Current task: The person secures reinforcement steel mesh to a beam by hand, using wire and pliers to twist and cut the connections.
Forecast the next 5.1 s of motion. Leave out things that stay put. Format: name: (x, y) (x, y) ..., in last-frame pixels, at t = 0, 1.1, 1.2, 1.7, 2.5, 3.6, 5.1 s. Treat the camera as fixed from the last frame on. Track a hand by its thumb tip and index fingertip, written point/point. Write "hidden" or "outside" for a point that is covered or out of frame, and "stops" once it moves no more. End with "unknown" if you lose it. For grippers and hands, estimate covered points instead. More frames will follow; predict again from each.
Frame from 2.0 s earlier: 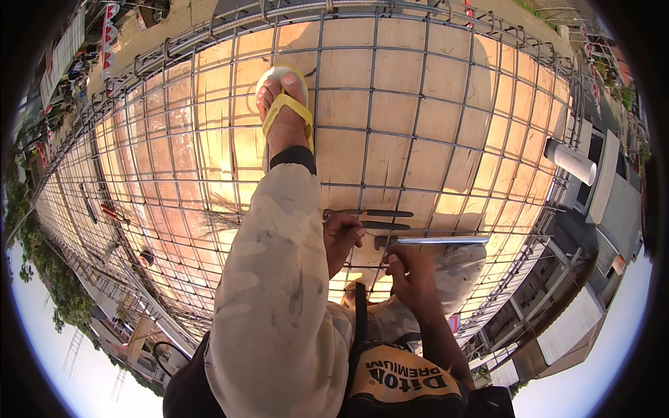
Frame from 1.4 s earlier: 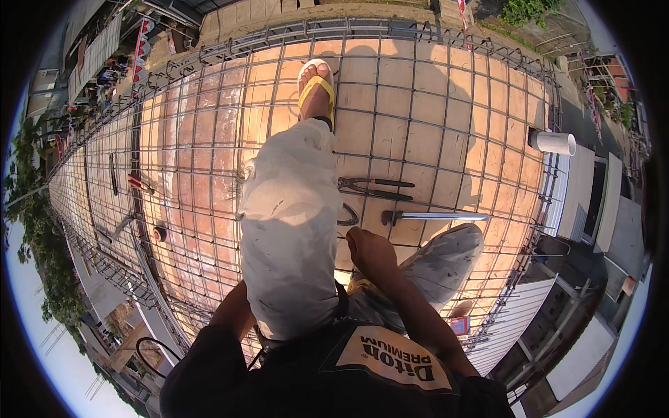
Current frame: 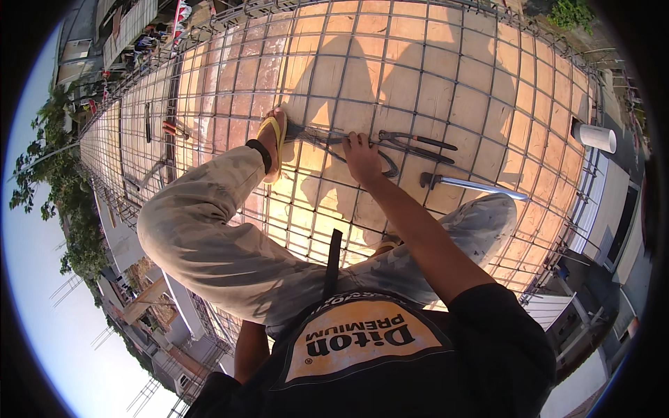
looped bundle of tie wire: (337, 144) (532, 195) (533, 194) (512, 187) stops
short piece of tie wire: hidden (275, 116) (275, 112) (302, 122) (397, 158) (574, 76) (507, 42)
left hand: (260, 262)/(264, 263) (255, 113)/(258, 117) (253, 109)/(256, 112) (254, 131)/(268, 137) (375, 151)/(386, 143) (566, 44)/(578, 49) (495, 29)/(498, 33)
right hand: (351, 151)/(348, 138) (518, 229)/(534, 220) (522, 229)/(538, 224) (330, 136)/(324, 113) (436, 189)/(434, 182) (585, 121)/(567, 102) (527, 62)/(531, 57)

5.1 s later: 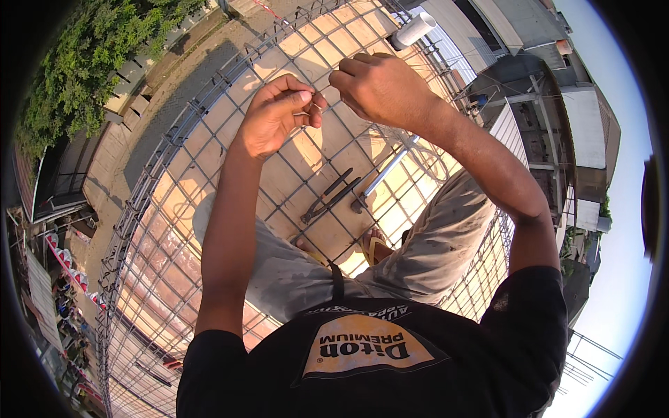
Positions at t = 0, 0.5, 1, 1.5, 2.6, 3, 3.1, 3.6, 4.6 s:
short piece of tie wire: (321, 92) (337, 151) (375, 175) (367, 151) (376, 162) (381, 157) (380, 155) (371, 153) (375, 131)
left hand: (305, 93)/(309, 92) (335, 150)/(329, 148) (364, 182)/(364, 174) (360, 157)/(365, 143) (372, 167)/(372, 160) (380, 155)/(368, 155) (379, 148)/(367, 151) (367, 146)/(367, 147) (371, 139)/(366, 122)
right hand: (347, 89)/(346, 82) (357, 156)/(355, 151) (390, 177)/(381, 176) (384, 158)/(377, 155) (388, 162)/(379, 159) (392, 164)/(383, 159) (392, 166)/(385, 159) (387, 161)/(380, 155) (388, 129)/(382, 123)

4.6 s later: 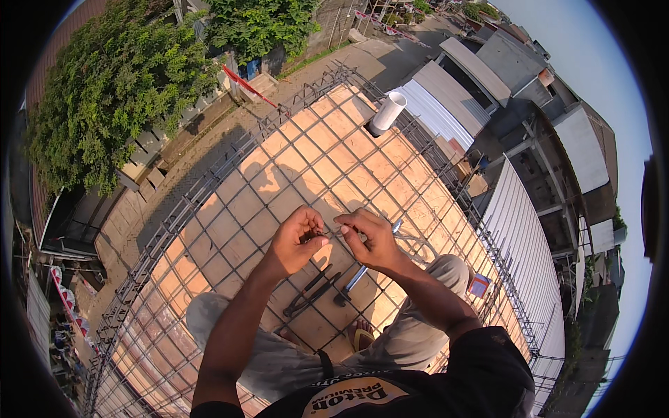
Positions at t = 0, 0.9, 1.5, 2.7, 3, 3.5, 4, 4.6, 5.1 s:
short piece of tie wire: (331, 232) (339, 261) (337, 243) (341, 237) (337, 243) (348, 262) (341, 234) (335, 259) (351, 244)
left hand: (328, 240)/(322, 225) (332, 261)/(327, 253) (334, 249)/(327, 244) (340, 249)/(333, 246) (333, 247)/(328, 241) (335, 261)/(339, 258) (340, 250)/(334, 252) (322, 253)/(322, 250) (335, 290)/(329, 283)
right hand: (346, 229)/(338, 223) (352, 272)/(346, 280) (351, 244)/(353, 242) (351, 235)/(353, 227) (355, 245)/(350, 240) (356, 273)/(356, 278) (351, 236)/(349, 229) (352, 263)/(345, 261) (359, 247)/(356, 245)

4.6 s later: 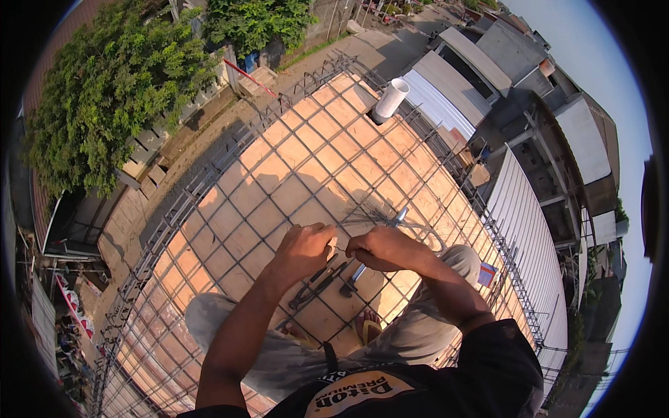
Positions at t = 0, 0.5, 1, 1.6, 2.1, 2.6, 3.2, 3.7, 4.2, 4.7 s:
short piece of tie wire: (341, 249) (356, 232) (385, 197) (275, 263) (250, 266) (250, 269) (252, 266) (252, 269) (243, 269) (244, 262)
left hand: (326, 242)/(326, 239) (341, 280)/(335, 274) (164, 286)/(162, 282) (244, 284)/(244, 280) (244, 271)/(241, 268) (247, 274)/(241, 269) (243, 276)/(238, 270) (245, 279)/(236, 278) (235, 283)/(226, 286) (252, 274)/(238, 271)
right hand: (358, 252)/(351, 250) (364, 235)/(361, 234) (396, 197)/(392, 194) (286, 265)/(282, 262) (258, 265)/(258, 264) (258, 268)/(259, 268) (264, 267)/(266, 267) (264, 266)/(266, 265) (254, 263)/(255, 261) (248, 259)/(244, 256)

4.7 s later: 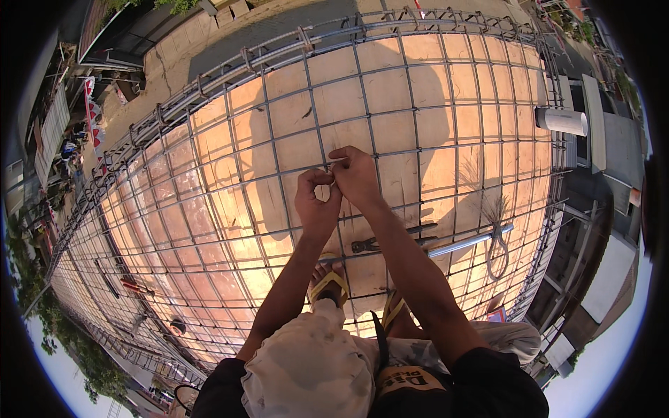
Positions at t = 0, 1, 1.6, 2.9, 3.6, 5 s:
short piece of tie wire: (331, 165) (334, 171) (334, 165) (326, 160) (320, 158) (315, 151)
left hand: (332, 186)/(318, 174) (328, 165)/(336, 164) (332, 159)/(338, 160) (329, 161)/(332, 165) (316, 166)/(312, 135) (310, 173)/(310, 143)
right hand: (339, 165)/(333, 156) (336, 178)/(332, 167) (337, 162)/(336, 156) (328, 153)/(332, 146) (324, 155)/(328, 146) (322, 153)/(320, 150)

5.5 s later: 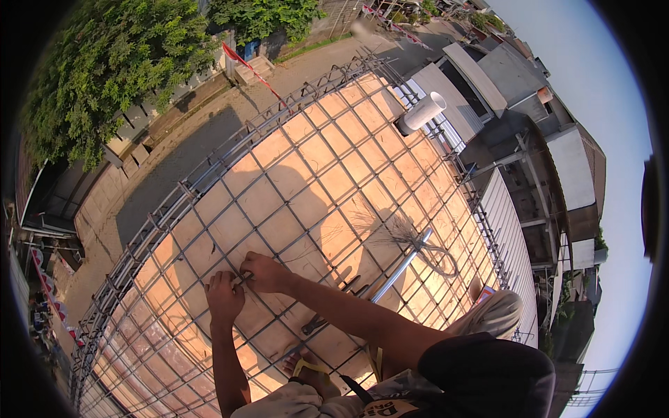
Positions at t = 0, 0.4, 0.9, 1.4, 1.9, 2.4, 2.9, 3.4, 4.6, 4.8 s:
short piece of tie wire: (239, 277) (238, 277) (243, 276) (240, 278) (244, 279) (251, 277) (254, 277) (256, 282) (257, 274) (255, 285)
left hand: (236, 285)/(233, 278) (234, 282)/(236, 280) (238, 284)/(240, 281) (237, 282)/(237, 279) (240, 279)/(238, 278) (246, 281)/(244, 280) stops
right hand: (249, 280)/(245, 275) (250, 280)/(246, 274) (250, 282)/(246, 275) (248, 282)/(246, 276) (252, 280)/(249, 272) (268, 276)/(262, 268) (263, 277)/(266, 278) (262, 282)/(255, 284) (264, 279)/(270, 276) (264, 293)/(263, 286)

